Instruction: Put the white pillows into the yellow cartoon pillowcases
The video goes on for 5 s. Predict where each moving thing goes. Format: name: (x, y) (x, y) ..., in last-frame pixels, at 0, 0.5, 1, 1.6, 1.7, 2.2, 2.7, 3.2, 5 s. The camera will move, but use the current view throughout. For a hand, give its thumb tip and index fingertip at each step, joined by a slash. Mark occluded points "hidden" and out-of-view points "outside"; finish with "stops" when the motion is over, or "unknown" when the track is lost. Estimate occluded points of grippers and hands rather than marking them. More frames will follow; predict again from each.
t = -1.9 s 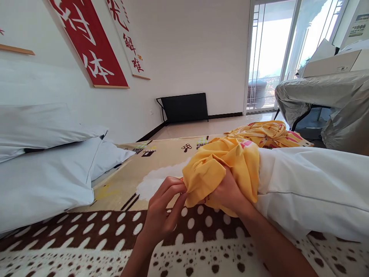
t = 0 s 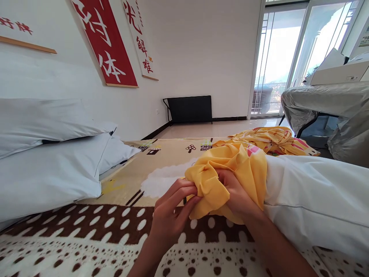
left hand: (196, 197)/(200, 197) (195, 196)/(197, 201) (193, 200)/(196, 198) (184, 189)/(188, 192) (185, 188)/(188, 191) (190, 192)/(189, 194) (188, 197)/(185, 188) (172, 183)/(169, 183) unknown
right hand: (200, 190)/(205, 193) (207, 177)/(206, 185) (203, 181)/(201, 187) (192, 192)/(196, 193) (192, 193)/(195, 196) (196, 190)/(198, 195) (195, 190)/(200, 196) (187, 207)/(174, 198) (194, 198)/(192, 190)

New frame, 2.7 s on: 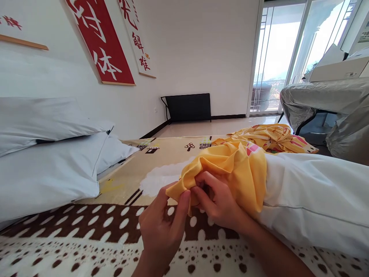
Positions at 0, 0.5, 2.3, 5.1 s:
yellow cartoon pillowcase: (233, 166) (225, 167) hidden (102, 199)
left hand: (185, 195)/(183, 187) (168, 182)/(166, 182) unknown
right hand: (193, 189)/(198, 195) (185, 206)/(171, 197) (189, 198)/(188, 190) (231, 139)/(220, 126)

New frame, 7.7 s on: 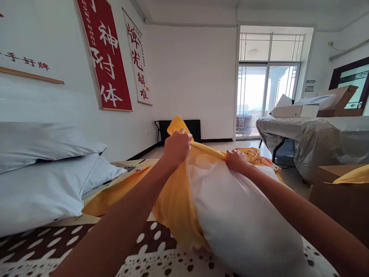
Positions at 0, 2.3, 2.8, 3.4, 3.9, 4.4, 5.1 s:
yellow cartoon pillowcase: (173, 192) (197, 195) (187, 200) (201, 185) (196, 180) (195, 176) (199, 184)
white pillow: (242, 215) (205, 253) (220, 238) (212, 212) stops
right hand: (227, 163)/(227, 159) (226, 180)/(223, 164) (202, 187)/(206, 169) (210, 191)/(210, 184) (224, 187)/(214, 182) (219, 179)/(214, 181) (214, 205)/(212, 203)

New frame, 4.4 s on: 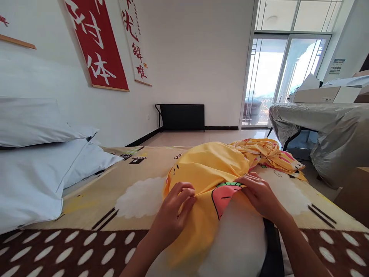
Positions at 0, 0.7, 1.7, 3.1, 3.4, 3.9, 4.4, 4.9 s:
yellow cartoon pillowcase: (205, 181) (212, 195) (214, 201) (218, 201) (219, 200) (216, 193) (216, 195) (214, 186)
left hand: (192, 198)/(193, 202) (187, 234)/(181, 247) (162, 184)/(166, 189) (204, 231)/(210, 237) (201, 248)/(222, 237) (208, 237)/(217, 236) outside/(218, 269) (201, 233)/(213, 223)
right hand: (240, 186)/(232, 188) (239, 236)/(234, 229) (271, 203)/(270, 207) (247, 200)/(246, 207) (250, 204)/(250, 214) (235, 247)/(223, 240) (241, 276)/(232, 270) (240, 219)/(230, 225)

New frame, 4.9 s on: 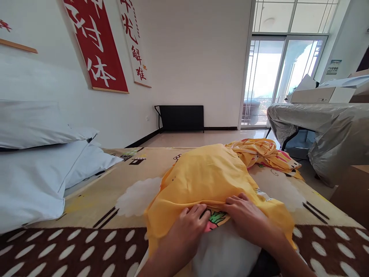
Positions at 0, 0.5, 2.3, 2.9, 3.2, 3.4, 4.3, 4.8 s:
yellow cartoon pillowcase: (210, 185) (207, 178) (204, 194) (195, 194) (201, 178) (202, 182) (203, 183) (199, 183)
left hand: (198, 229)/(210, 220) (161, 189)/(164, 194) (142, 189)/(143, 188) (71, 198)/(72, 199) (144, 175)/(143, 166) (175, 184)/(172, 180) (188, 206)/(194, 200) (176, 190)/(174, 199)
right hand: (235, 215)/(226, 220) (251, 178)/(248, 181) (263, 176)/(260, 177) (287, 170)/(280, 178) (255, 166)/(255, 153) (232, 182)/(233, 178) (227, 198)/(226, 183) (232, 184)/(232, 178)

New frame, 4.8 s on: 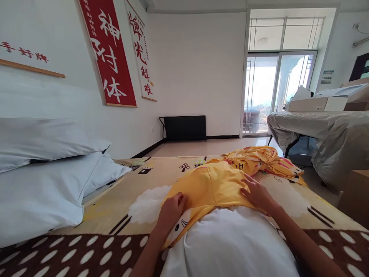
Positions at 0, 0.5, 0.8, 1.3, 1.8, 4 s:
white pillow: (225, 240) (225, 240) (225, 240) (225, 240) (228, 234) (215, 213)
left hand: (187, 195)/(184, 204) (191, 199)/(191, 188) (188, 197)/(186, 191) (209, 226)/(213, 203) (254, 268)/(257, 274) (147, 190)/(153, 197)
right hand: (238, 189)/(237, 183) (225, 184)/(224, 177) (237, 194)/(235, 188) (243, 193)/(241, 191) (244, 193)/(241, 191) (287, 172)/(281, 171)

